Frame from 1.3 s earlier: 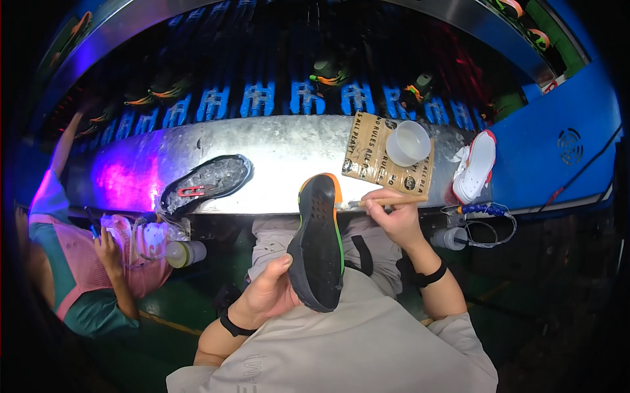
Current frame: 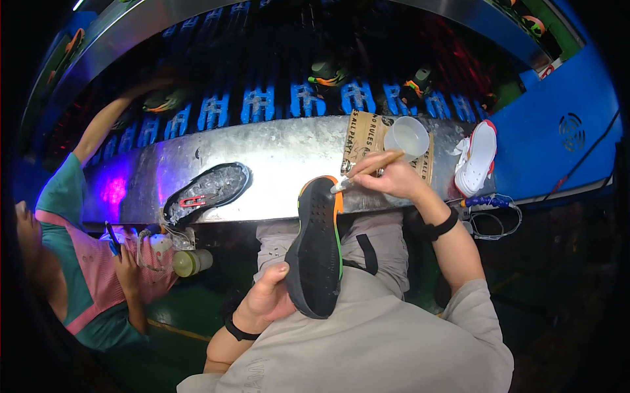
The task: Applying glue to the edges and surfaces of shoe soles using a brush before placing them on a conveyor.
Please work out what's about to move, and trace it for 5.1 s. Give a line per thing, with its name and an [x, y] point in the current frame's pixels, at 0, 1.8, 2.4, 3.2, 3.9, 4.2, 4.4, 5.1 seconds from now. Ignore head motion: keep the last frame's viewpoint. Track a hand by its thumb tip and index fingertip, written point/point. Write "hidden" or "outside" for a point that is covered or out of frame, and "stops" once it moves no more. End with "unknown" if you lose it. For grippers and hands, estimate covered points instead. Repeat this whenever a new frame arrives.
wooden-handled glue brush: [368, 170] [393, 173] [390, 228] [393, 136] [379, 180] [373, 221] [374, 225] [399, 195]
black sole with orange heel: [316, 248] [308, 217] [283, 203] [297, 206] [289, 200] [277, 199] [280, 191] [150, 56]
left hand: [280, 260]/[318, 247] [296, 298]/[315, 229] [274, 292]/[296, 221] [294, 293]/[306, 218] [280, 286]/[300, 216] [269, 275]/[293, 215] [268, 262]/[293, 207] [60, 127]/[148, 44]
right hand: [358, 183]/[353, 179] [378, 176]/[370, 168] [368, 229]/[364, 223] [373, 137]/[366, 127] [355, 181]/[352, 175] [352, 221]/[349, 216] [354, 225]/[349, 221] [389, 189]/[386, 179]

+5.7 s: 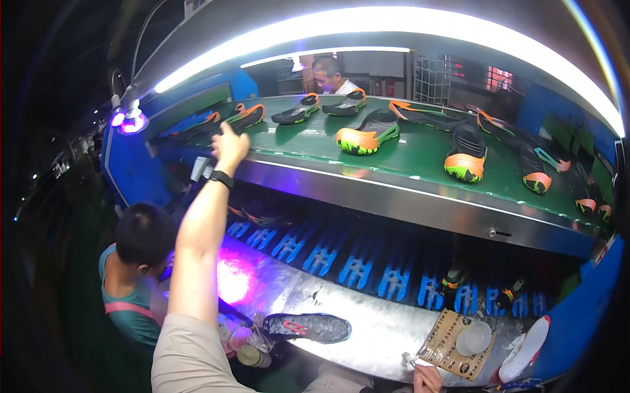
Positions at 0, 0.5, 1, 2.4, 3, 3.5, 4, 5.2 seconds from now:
wooden-handled glue brush: [423, 373] [407, 364] [422, 371] [492, 342] [435, 389] outside [429, 384] [483, 352]
black sole with orange heel: [244, 119] [238, 124] [279, 262] [372, 360] [340, 381] [328, 378] [363, 350] [368, 353]
left hand: [242, 138]/[220, 121] [231, 138]/[221, 140] [216, 237]/[209, 233] [357, 383]/[373, 352] [371, 392]/[370, 353] [355, 390]/[362, 359] [357, 382]/[362, 353] [353, 377]/[362, 350]
right hand: [417, 376]/[417, 369] [413, 375]/[412, 369] [419, 372]/[420, 368] [483, 340]/[484, 336] [424, 389]/[424, 383] outside/[415, 389] [416, 386]/[415, 382] [473, 349]/[473, 345]

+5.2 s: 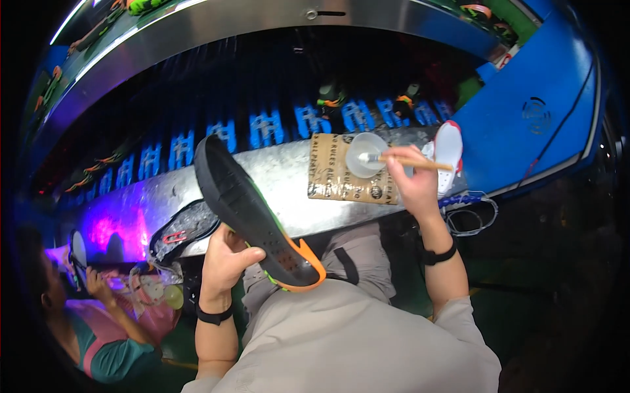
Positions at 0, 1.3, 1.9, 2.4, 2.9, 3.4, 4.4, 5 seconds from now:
wooden-handled glue brush: [406, 161] [361, 243] [360, 231] [347, 223] [337, 213] [329, 185] [332, 205] [337, 232]
black sole with orange heel: [258, 214] [225, 243] [230, 211] [249, 209] [263, 218] [268, 228] [263, 226] [261, 223]
left hand: [265, 253]/[257, 215] [267, 267]/[248, 238] [267, 263]/[246, 218] [253, 242]/[251, 204] [260, 247]/[264, 210] [261, 256]/[269, 217] [265, 263]/[266, 217] [256, 249]/[263, 213]
right hand: [389, 161]/[387, 156] [343, 248]/[338, 241] [347, 236]/[342, 234] [333, 231]/[327, 229] [324, 222]/[318, 221] [313, 192]/[308, 191] [315, 211]/[311, 207] [320, 239]/[314, 238]

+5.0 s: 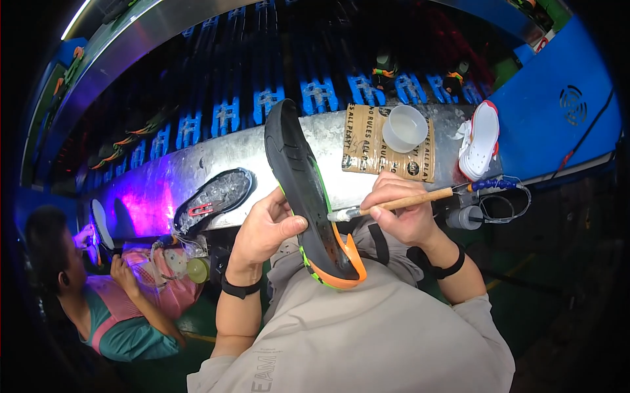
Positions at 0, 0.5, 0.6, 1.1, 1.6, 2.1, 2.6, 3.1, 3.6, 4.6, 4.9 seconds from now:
wooden-handled glue brush: [391, 204] [415, 180] [413, 176] [405, 176] [379, 179] [350, 181] [357, 189] [405, 156] [428, 121] [381, 199] [384, 214]
black sole with orange heel: [310, 195] [263, 174] [253, 184] [89, 26] [121, 6] [116, 13] stops
black sole with orange heel: hidden [68, 73] [68, 73] [68, 73] [68, 73] [68, 73] [59, 95] [236, 207] [288, 232] [238, 200] [238, 245]
left hand: [307, 222]/[310, 184] [241, 190]/[287, 179] [232, 209]/[271, 192] [66, 74]/[112, 32] [117, 28]/[93, 25] [63, 101]/[48, 112] [40, 128]/[38, 146] [162, 179]/[110, 146] [275, 282]/[313, 229] [291, 249]/[266, 193] [300, 247]/[280, 201]
right hand: [373, 212]/[367, 211] [402, 179]/[396, 176] [400, 174]/[394, 172] [392, 175]/[388, 172] [366, 181]/[364, 179] [356, 190]/[351, 182] [349, 189]/[345, 184] [383, 152]/[381, 145] [417, 123]/[416, 123] [366, 206]/[360, 202] [366, 219]/[362, 215]

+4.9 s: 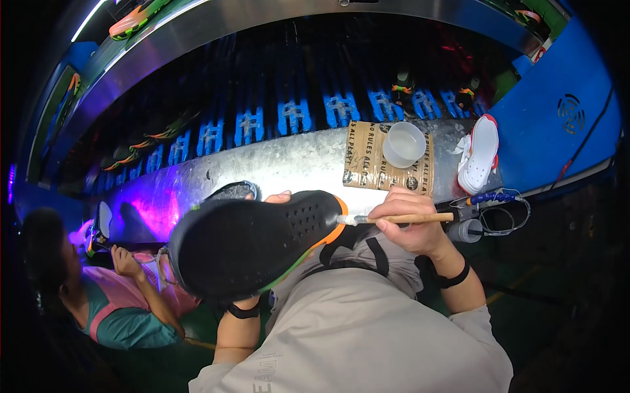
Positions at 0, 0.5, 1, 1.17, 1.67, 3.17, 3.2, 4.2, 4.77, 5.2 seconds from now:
wooden-handled glue brush: [396, 219] [388, 241] [398, 205] [399, 193] [418, 160] [367, 224] [367, 226] [355, 285] [364, 275] [364, 229]
black sole with orange heel: [256, 246] [288, 277] [268, 269] [250, 250] [251, 243] [278, 264] [278, 264] [273, 263] [273, 263] [278, 257]
left hand: [315, 251]/[299, 204] [306, 238]/[298, 210] [307, 243]/[297, 215] [312, 249]/[293, 205] [314, 257]/[296, 207] [262, 205]/[274, 193] [263, 206]/[273, 194] [251, 220]/[255, 192] [265, 205]/[276, 192] [285, 209]/[297, 208]
right hand: [379, 224]/[375, 220] [374, 242]/[368, 234] [382, 210]/[378, 204] [382, 200]/[377, 197] [401, 166]/[396, 161] [352, 221]/[344, 213] [350, 226]/[342, 219] [335, 286]/[324, 280] [345, 274]/[336, 268] [345, 226]/[341, 219]

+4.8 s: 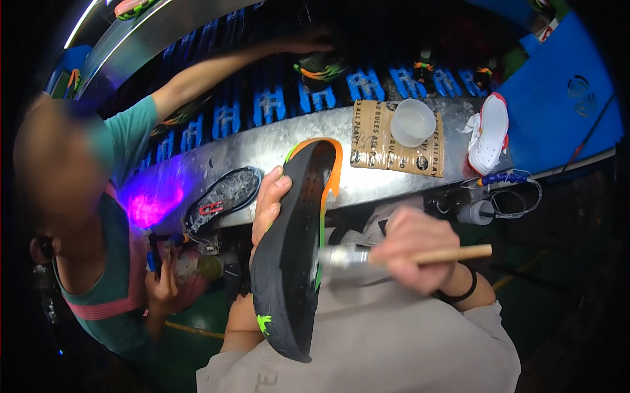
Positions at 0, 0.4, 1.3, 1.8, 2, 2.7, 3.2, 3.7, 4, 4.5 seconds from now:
wooden-handled glue brush: [406, 255] [399, 208] [422, 175] [387, 184] [378, 184] [375, 193] [396, 171] [433, 120] [448, 123] [395, 161]
black sole with orange heel: [294, 248] [301, 241] [233, 149] [124, 8] [124, 8] [124, 8] [124, 8] [124, 8] [124, 8] hidden
black sole with orange heel: hidden hidden [50, 108] [50, 108] [50, 108] [81, 90] [105, 107] [303, 223] [264, 220] [279, 188]
left hand: [289, 185]/[297, 172] [312, 189]/[321, 188] [157, 212]/[221, 166] [93, 53]/[94, 48] [83, 77]/[71, 81] [65, 115]/[64, 137] [66, 118]/[48, 113] [274, 215]/[300, 188] [259, 249]/[298, 221] [291, 236]/[289, 186]
right hand: [385, 256]/[377, 249] [378, 205]/[376, 197] [407, 173]/[404, 169] [383, 185]/[381, 179] [371, 186]/[369, 181] [361, 194]/[357, 189] [375, 168]/[370, 165] [419, 122]/[420, 122] [434, 120]/[433, 115] [381, 162]/[374, 155]

